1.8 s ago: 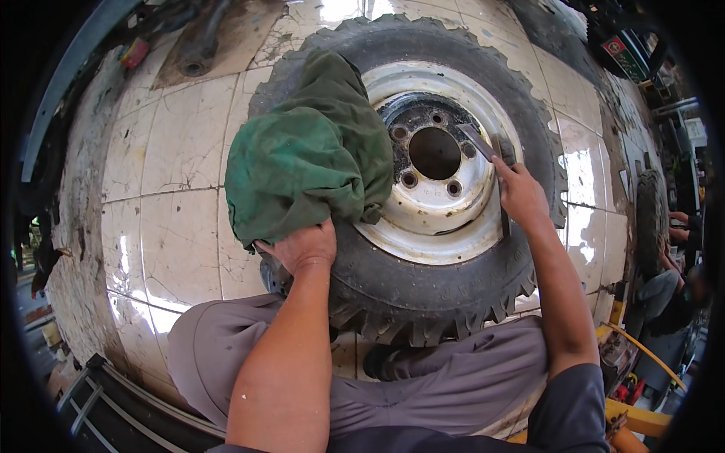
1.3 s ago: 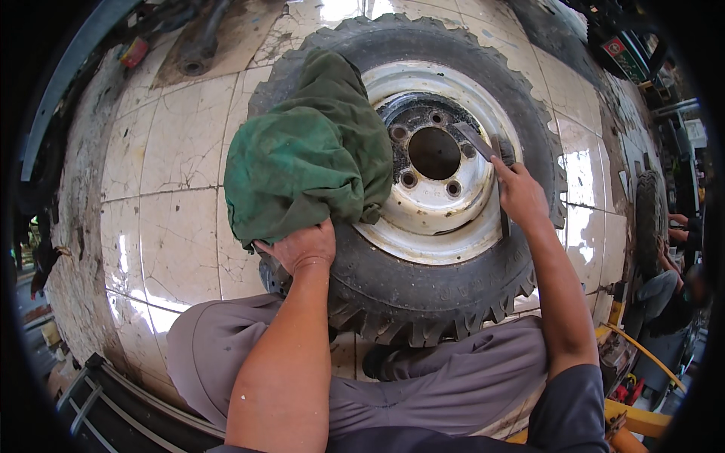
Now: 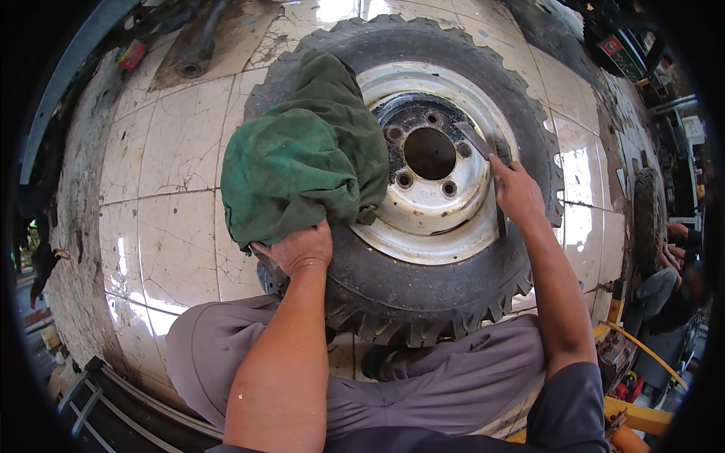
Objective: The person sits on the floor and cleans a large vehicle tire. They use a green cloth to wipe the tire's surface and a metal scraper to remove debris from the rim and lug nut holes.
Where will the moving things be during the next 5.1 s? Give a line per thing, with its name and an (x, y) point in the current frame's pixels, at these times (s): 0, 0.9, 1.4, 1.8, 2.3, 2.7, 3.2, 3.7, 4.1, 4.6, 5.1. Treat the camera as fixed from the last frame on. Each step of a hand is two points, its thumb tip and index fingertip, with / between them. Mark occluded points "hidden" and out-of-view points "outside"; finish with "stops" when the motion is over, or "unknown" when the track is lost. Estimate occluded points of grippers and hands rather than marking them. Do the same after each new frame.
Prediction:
right hand: (502, 181)/(492, 157) (506, 185)/(495, 163) (506, 183)/(496, 163) (509, 183)/(499, 162) (509, 183)/(499, 163) (508, 184)/(499, 164) (509, 182)/(499, 163) (507, 179)/(498, 160) (507, 177)/(497, 158) (509, 178)/(499, 159) (506, 171)/(504, 150)

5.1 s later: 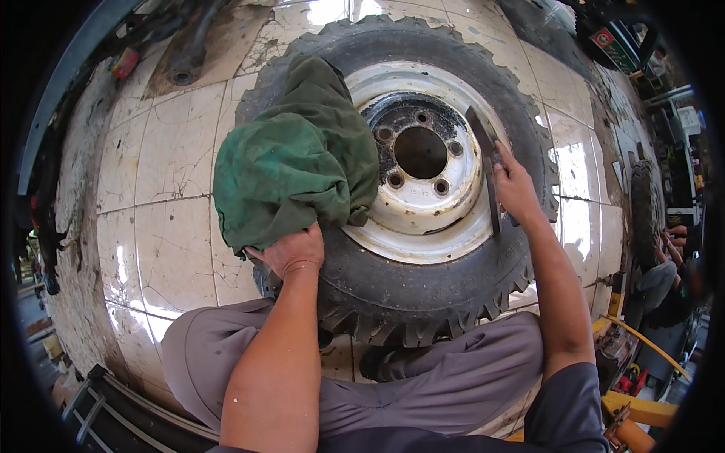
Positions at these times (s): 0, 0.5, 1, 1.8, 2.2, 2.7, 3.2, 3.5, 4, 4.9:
right hand: (498, 167)/(496, 146) (491, 166)/(486, 141) (493, 167)/(488, 142) (491, 185)/(478, 153) (492, 184)/(479, 151) (494, 184)/(482, 152) (493, 180)/(484, 150) (494, 181)/(487, 151) (494, 180)/(485, 151) (490, 181)/(481, 150)

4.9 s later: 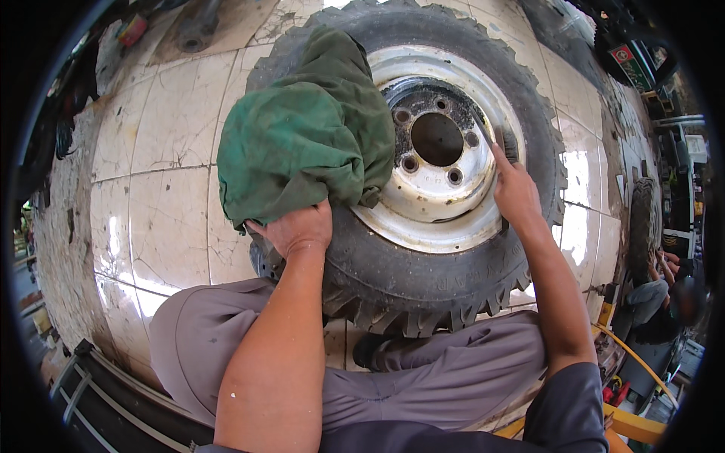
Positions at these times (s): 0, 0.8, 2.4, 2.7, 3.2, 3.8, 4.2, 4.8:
right hand: (503, 176)/(496, 143) (505, 175)/(497, 146) (505, 169)/(497, 141) (506, 172)/(497, 144) (507, 178)/(498, 154) (513, 176)/(505, 156) stops

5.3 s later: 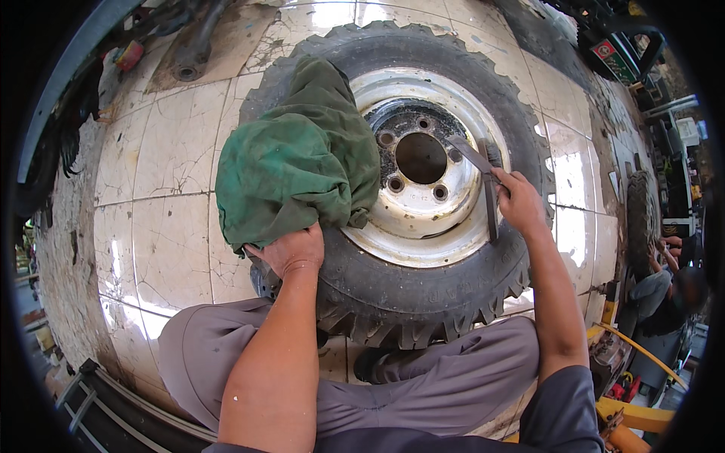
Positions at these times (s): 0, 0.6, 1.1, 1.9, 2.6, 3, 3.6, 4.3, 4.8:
metal scraper with dark handle: (481, 164) (478, 161) (474, 168) (463, 165) (464, 160) (457, 157) (452, 168) (455, 171) (459, 169)
right hand: (503, 187)/(496, 171) (496, 188)/(492, 170) (488, 191)/(483, 173) (471, 192)/(467, 169) (467, 185)/(466, 161) (465, 185)/(462, 160) (451, 191)/(453, 176) (461, 190)/(459, 173) (466, 188)/(462, 172)

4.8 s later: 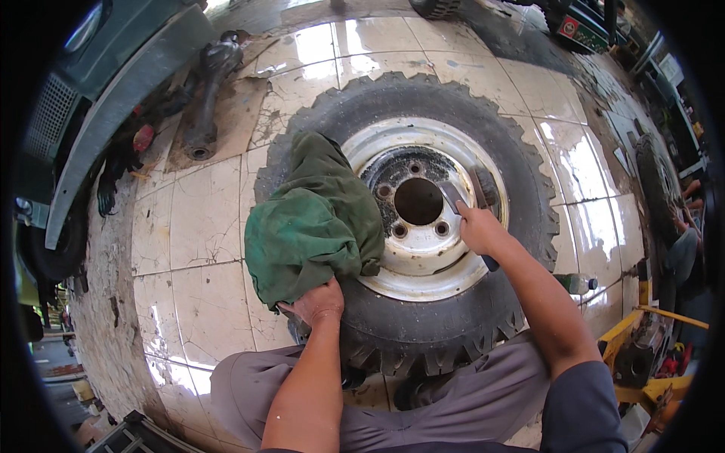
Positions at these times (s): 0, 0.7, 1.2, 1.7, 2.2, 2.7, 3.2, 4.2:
metal scraper with dark handle: (457, 203) (453, 200) (457, 193) (488, 206) (488, 199) (484, 202) (494, 199) (469, 191)
right hand: (466, 219)/(461, 204) (463, 216)/(459, 202) (461, 211)/(458, 192) (498, 227)/(495, 195) (494, 217)/(499, 194) (493, 215)/(495, 201) (500, 211)/(503, 191) (475, 203)/(476, 183)

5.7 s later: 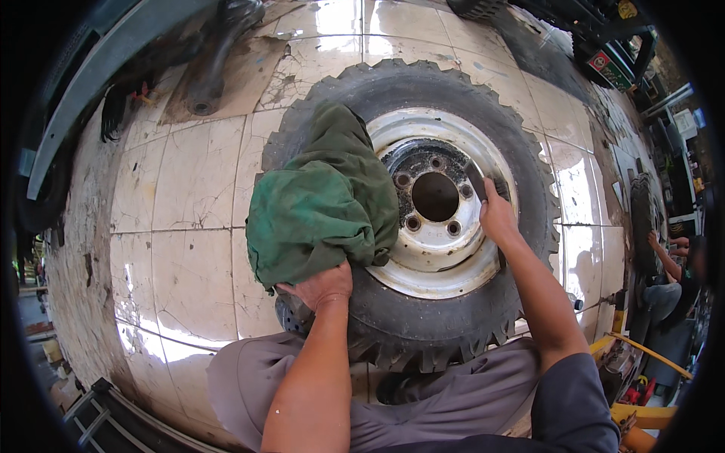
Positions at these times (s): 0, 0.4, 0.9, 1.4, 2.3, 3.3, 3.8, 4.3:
metal scraper with dark handle: (479, 187) (471, 178) (479, 183) (469, 177) (474, 187) (469, 186) (468, 173) (474, 184)
right hand: (485, 201)/(485, 178) (479, 196)/(477, 173) (485, 198)/(484, 174) (480, 191)/(479, 168) (481, 197)/(477, 181) (476, 196)/(472, 179) (480, 185)/(469, 170) (480, 198)/(475, 181)

